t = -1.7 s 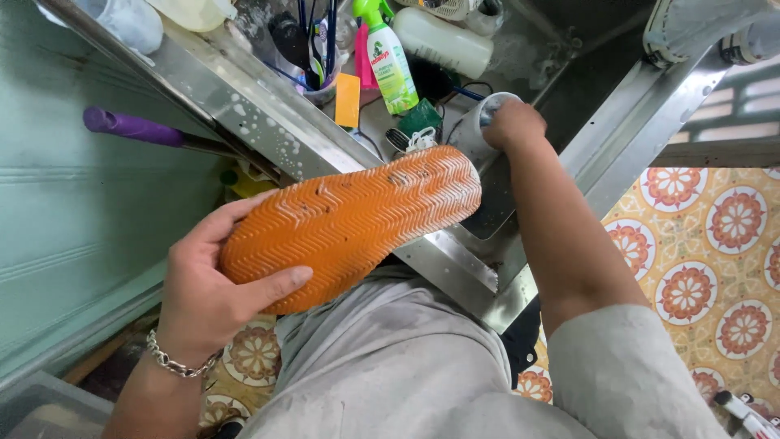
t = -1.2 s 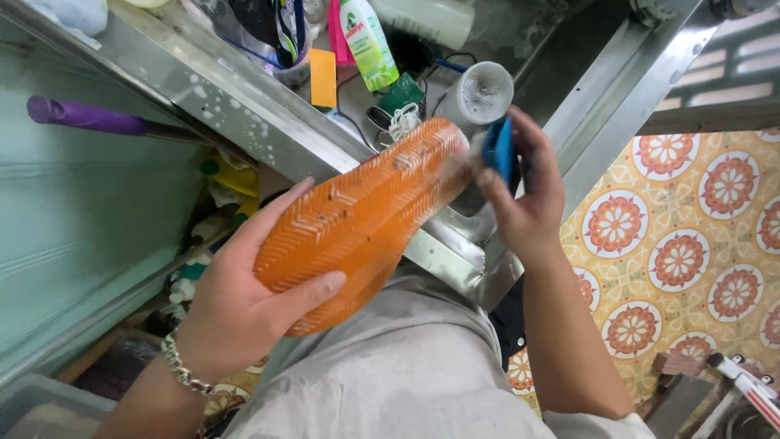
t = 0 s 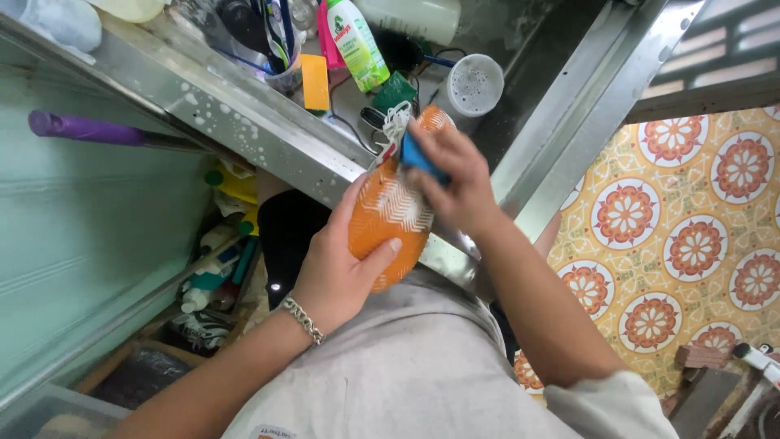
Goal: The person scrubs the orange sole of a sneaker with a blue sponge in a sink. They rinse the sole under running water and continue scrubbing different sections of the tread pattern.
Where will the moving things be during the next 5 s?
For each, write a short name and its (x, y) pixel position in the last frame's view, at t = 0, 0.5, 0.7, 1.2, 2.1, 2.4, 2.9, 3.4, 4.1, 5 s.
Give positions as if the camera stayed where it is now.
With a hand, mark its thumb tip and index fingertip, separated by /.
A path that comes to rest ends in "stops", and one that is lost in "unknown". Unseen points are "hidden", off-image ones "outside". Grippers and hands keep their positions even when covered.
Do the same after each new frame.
white sneaker with orange sole: (396, 198) (397, 195) (394, 193) (405, 191) (415, 190) (419, 188) (419, 187) (416, 187) (419, 184) (425, 184)
blue scrub brush: (420, 157) (384, 190) (421, 152) (460, 157) (460, 153) (468, 155) (474, 163) (447, 179) (479, 162) (481, 193)
left hand: (396, 241)/(368, 177) (394, 232)/(367, 170) (391, 238)/(369, 174) (393, 234)/(389, 165) (410, 233)/(404, 167) (412, 236)/(410, 169) (410, 237)/(408, 171) (408, 233)/(408, 168) (407, 235)/(411, 167) (411, 231)/(407, 162)
right hand: (412, 175)/(411, 124) (373, 213)/(366, 159) (408, 166)/(412, 117) (427, 175)/(455, 125) (415, 185)/(431, 147) (418, 181)/(434, 149) (420, 186)/(443, 155) (417, 188)/(435, 159) (424, 186)/(450, 156) (427, 176)/(457, 183)

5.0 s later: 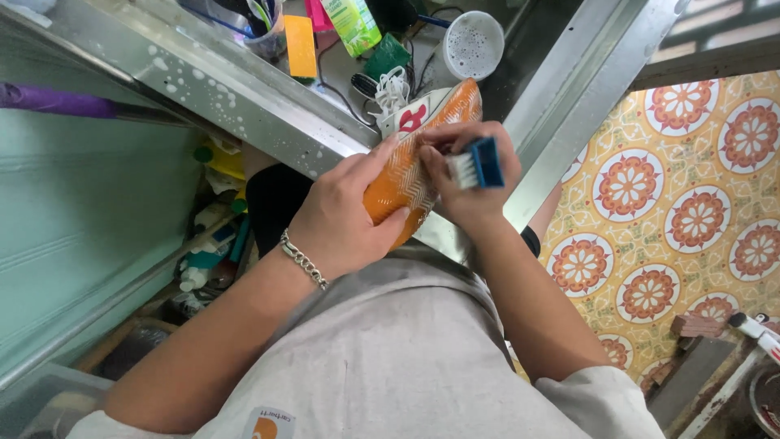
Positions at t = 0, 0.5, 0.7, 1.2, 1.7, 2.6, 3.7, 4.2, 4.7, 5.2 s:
white sneaker with orange sole: (417, 156) (414, 156) (411, 156) (412, 154) (416, 154) (416, 152) (352, 191) (364, 182) stops
blue scrub brush: (477, 165) (445, 208) (443, 209) (435, 190) (446, 209) (442, 215) (475, 146) (438, 140) (439, 138) (413, 137)
left hand: (403, 206)/(397, 132) (401, 206)/(403, 131) (400, 206)/(404, 130) (399, 206)/(405, 131) (401, 208)/(407, 134) (403, 211)/(407, 137) (312, 242)/(306, 164) (345, 213)/(329, 151) (342, 201)/(333, 147) (344, 202)/(333, 146)
right hand: (418, 147)/(451, 154) (417, 202)/(427, 175) (417, 208)/(422, 176) (401, 203)/(417, 161) (416, 169)/(434, 184) (423, 180)/(433, 187) (450, 163)/(488, 137) (420, 148)/(435, 108) (421, 147)/(432, 107) (404, 137)/(402, 105)

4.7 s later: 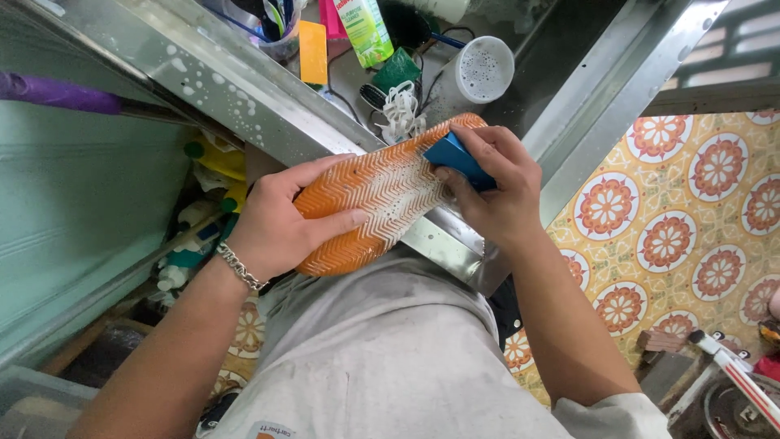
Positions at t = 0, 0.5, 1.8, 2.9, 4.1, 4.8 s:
white sneaker with orange sole: (384, 195) (381, 198) (385, 197) (396, 193) (413, 187) (409, 183)
blue scrub brush: (459, 160) (435, 157) (452, 159) (462, 168) (456, 169) (461, 162)
left hand: (362, 217)/(353, 161) (362, 217)/(351, 160) (368, 218)/(358, 160) (371, 219)/(362, 161) (397, 221)/(374, 165) (389, 215)/(379, 154)
right hand: (441, 167)/(456, 130) (425, 156)/(427, 126) (436, 165)/(441, 126) (449, 174)/(456, 137) (441, 173)/(469, 136) (443, 167)/(460, 131)

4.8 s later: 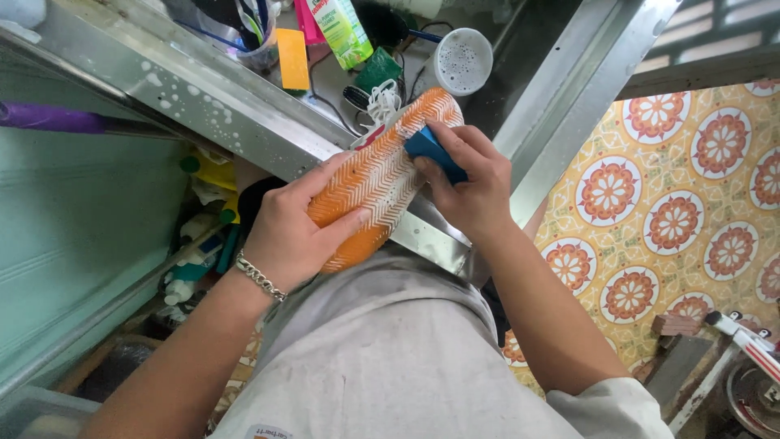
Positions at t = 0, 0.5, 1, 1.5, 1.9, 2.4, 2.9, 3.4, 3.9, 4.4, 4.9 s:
blue scrub brush: (435, 154) (459, 152) (437, 153) (435, 160) (437, 148) (439, 137) (422, 132) (444, 133) (433, 127) (487, 111) (422, 122)
right hand: (418, 159)/(430, 122) (443, 153)/(470, 118) (420, 157)/(448, 122) (420, 164)/(444, 129) (423, 152)/(439, 114) (427, 144)/(430, 106) (406, 139)/(414, 100) (429, 141)/(445, 100) (417, 135)/(421, 94) (471, 112)/(494, 81) (403, 130)/(416, 85)

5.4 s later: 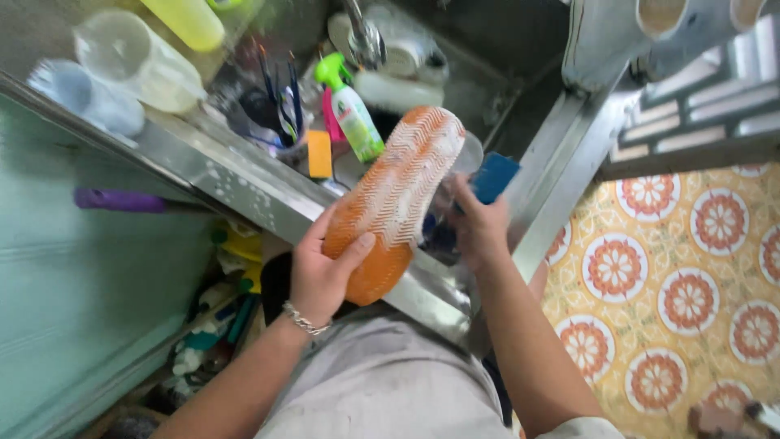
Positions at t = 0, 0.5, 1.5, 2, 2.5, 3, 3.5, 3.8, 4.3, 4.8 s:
white sneaker with orange sole: (394, 201) (408, 172) (401, 125) (405, 119) (402, 127) (401, 148) (406, 158) (412, 155) (408, 151) (410, 145)
blue scrub brush: (491, 179) (458, 122) (451, 86) (452, 84) (449, 87) (431, 92) (434, 98) (444, 95) (444, 102) (441, 102)
left hand: (375, 235)/(352, 196) (320, 41)/outside (382, 91)/(384, 90) (409, 99)/(389, 106) (392, 95)/(383, 100) outside outside (280, 5)/outside (378, 35)/(387, 52) (402, 67)/(396, 89)
right hand: (452, 171)/(463, 177) (415, 132)/(424, 127) (405, 100)/(425, 85) (404, 94)/(437, 82) (402, 104)/(428, 87) (404, 117)/(411, 109) (408, 127)/(417, 112) (415, 127)/(425, 112) (413, 132)/(421, 115) (429, 99)/(445, 77)

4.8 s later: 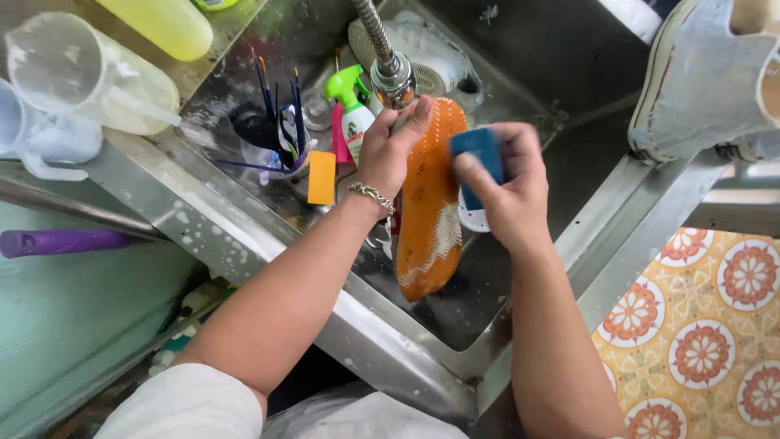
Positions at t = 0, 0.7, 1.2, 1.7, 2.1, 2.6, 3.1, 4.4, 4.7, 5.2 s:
white sneaker with orange sole: (429, 198) (422, 193) (431, 185) (432, 185) (433, 180) (434, 179) (422, 174) (437, 163) stops
blue scrub brush: (477, 162) (453, 166) (497, 150) (454, 159) (443, 168) (460, 168) (427, 169) (444, 195) (456, 184) (466, 179)
left hand: (432, 107)/(420, 125) (430, 106)/(419, 133) (418, 96)/(406, 131) (426, 95)/(412, 135) (421, 90)/(425, 102) (421, 87)/(423, 104) (413, 95)/(413, 109) (417, 95)/(417, 89) (420, 86)/(421, 87) (423, 84)/(427, 92)
right hand: (462, 158)/(486, 130) (440, 160)/(446, 137) (488, 141)/(515, 107) (442, 153)/(457, 126) (430, 165)/(439, 142) (448, 161)/(459, 137) (429, 168)/(433, 153) (433, 188)/(440, 167) (452, 175)/(463, 154) (459, 170)/(472, 149)

